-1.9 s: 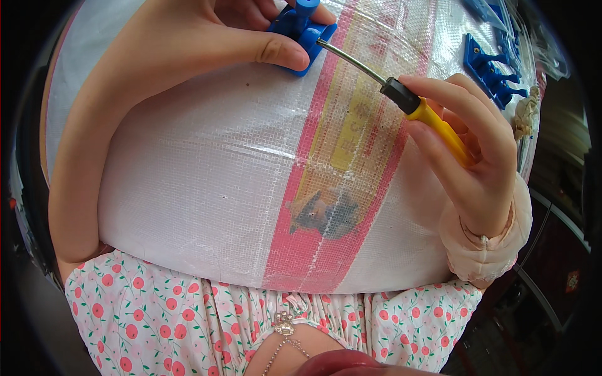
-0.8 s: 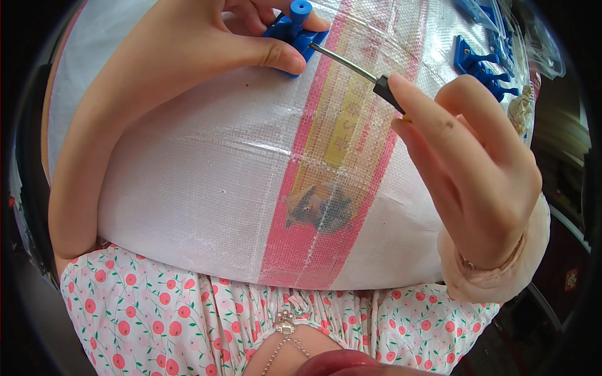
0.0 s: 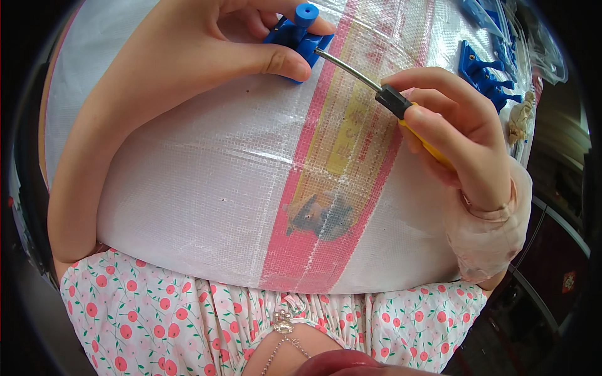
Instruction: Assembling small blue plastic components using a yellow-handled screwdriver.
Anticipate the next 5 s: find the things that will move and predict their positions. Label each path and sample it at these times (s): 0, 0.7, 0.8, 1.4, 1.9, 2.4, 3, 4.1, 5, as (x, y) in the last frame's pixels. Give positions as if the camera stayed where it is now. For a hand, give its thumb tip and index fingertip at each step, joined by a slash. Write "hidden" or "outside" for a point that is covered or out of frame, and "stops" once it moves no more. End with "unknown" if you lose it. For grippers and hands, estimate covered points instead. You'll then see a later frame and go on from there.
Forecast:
blue plastic bracket with lever: (300, 39) (291, 35) (291, 35) (301, 49) (301, 37) (292, 27) (279, 21) (313, 45) (292, 42)
yellow-handled screwdriver: (398, 105) (381, 102) (380, 99) (392, 114) (395, 104) (394, 96) (396, 91) (403, 102) (384, 111)
left hand: (302, 88)/(317, 39) (295, 85)/(310, 33) (295, 85)/(310, 34) (303, 94)/(321, 49) (308, 78)/(326, 34) (301, 66)/(319, 21) (296, 65)/(307, 13) (326, 93)/(308, 42) (289, 82)/(309, 36)
right hand: (405, 114)/(381, 85) (392, 130)/(380, 86) (396, 127)/(381, 83) (403, 112)/(376, 98) (402, 125)/(386, 86) (398, 119)/(381, 74) (402, 113)/(381, 66) (410, 113)/(395, 83) (367, 131)/(373, 93)

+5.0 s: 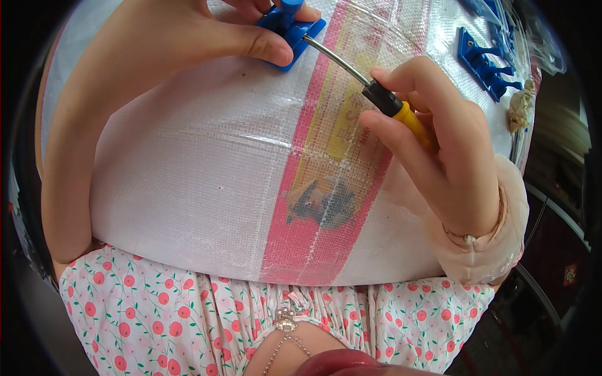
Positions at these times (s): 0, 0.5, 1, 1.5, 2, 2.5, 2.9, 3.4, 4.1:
blue plastic bracket with lever: (290, 32) (292, 39) (282, 10) (303, 11) (287, 31) (293, 42) (288, 44) (288, 44) (282, 72)
yellow-handled screwdriver: (387, 102) (378, 100) (439, 77) (406, 76) (393, 74) (443, 35) (538, 72) (439, 110) (419, 119)
left hand: (287, 72)/(307, 25) (295, 76)/(314, 35) (292, 35)/outside (296, 48)/(307, 10) (268, 32)/(307, 10) (290, 45)/(307, 14) (261, 78)/(293, 37) (277, 79)/outside (290, 126)/(305, 58)
right hand: (370, 123)/(375, 83) (377, 108)/(373, 109) (433, 99)/(415, 49) (403, 96)/(375, 42) (388, 97)/(359, 42) (465, 47)/(419, 6) (540, 97)/(512, 39) (441, 126)/(440, 94) (425, 146)/(423, 115)

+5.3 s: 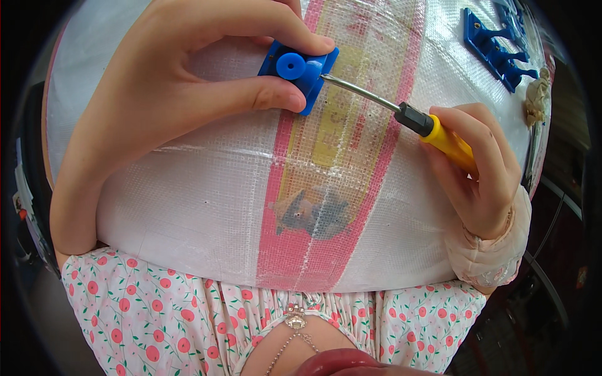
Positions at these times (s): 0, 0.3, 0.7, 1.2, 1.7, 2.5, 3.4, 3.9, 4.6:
blue plastic bracket with lever: (299, 75) (293, 73) (294, 84) (288, 86) (285, 60) (297, 68) (295, 97) (298, 111) (325, 94)
yellow-handled screwdriver: (419, 122) (416, 123) (402, 143) (401, 141) (401, 119) (398, 130) (407, 149) (401, 154) (404, 75)
left hand: (295, 119)/(323, 61) (295, 118)/(319, 60) (310, 117)/(331, 62) (301, 116)/(319, 59) (285, 111)/(299, 51) (287, 112)/(303, 65) (253, 118)/(311, 71) (262, 114)/(298, 75) (274, 98)/(314, 84)
right hand: (433, 143)/(430, 112) (430, 139)/(430, 109) (408, 165)/(415, 129) (410, 170)/(409, 133) (412, 150)/(404, 120) (395, 162)/(404, 136) (411, 168)/(410, 142) (407, 175)/(405, 151) (363, 131)/(381, 83)

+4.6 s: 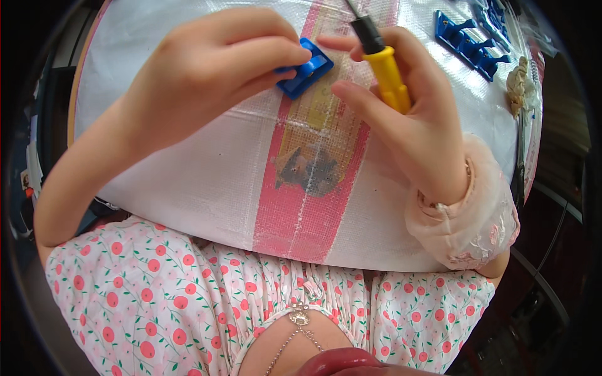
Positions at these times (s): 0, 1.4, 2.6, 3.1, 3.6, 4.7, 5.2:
blue plastic bracket with lever: (303, 68) (295, 67) (289, 80) (292, 57) (289, 56) (293, 59) (294, 60)
yellow-handled screwdriver: (371, 41) outside (435, 4) (419, 82) (384, 100) (382, 108) (379, 111)
left hand: (257, 76)/(293, 58) (280, 63)/(287, 56) (284, 94)/(293, 62) (276, 77)/(299, 49) (264, 72)/(287, 43) (264, 69)/(297, 43) (269, 77)/(298, 50)
right hand: (340, 95)/(352, 51) (449, 22)/(464, 4) (440, 17)/(436, 7) (434, 108)/(424, 72) (396, 122)/(388, 89) (393, 131)/(389, 96) (389, 131)/(388, 98)

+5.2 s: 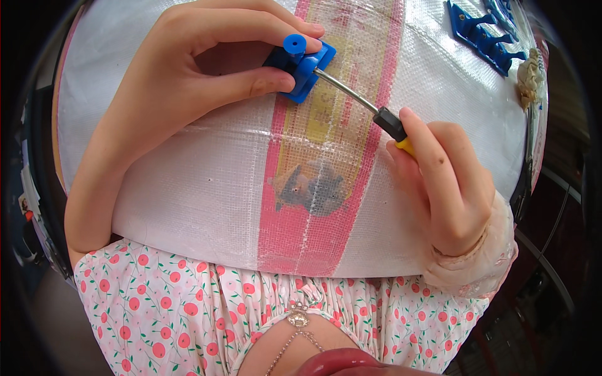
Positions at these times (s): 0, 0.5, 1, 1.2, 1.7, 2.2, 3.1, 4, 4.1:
blue plastic bracket with lever: (300, 68) (294, 68) (288, 66) (290, 61) (287, 56) stops
yellow-handled screwdriver: (393, 127) (393, 126) (395, 116) (394, 115) (394, 109) (402, 98) (391, 97) (411, 85) (411, 85)
left hand: (272, 87)/(304, 56) (277, 95)/(310, 56) (271, 91)/(305, 53) (279, 87)/(305, 43) (282, 95)/(296, 35) (277, 87)/(289, 34) (274, 80)/(293, 29) (280, 79)/(299, 37) (280, 79)/(299, 38)
right hand: (402, 148)/(403, 115) (395, 148)/(399, 112) (402, 140)/(402, 106) (408, 144)/(395, 100) (412, 136)/(390, 90) (420, 125)/(398, 77) (424, 124)/(399, 84) (424, 116)/(406, 68) (425, 112)/(406, 65)

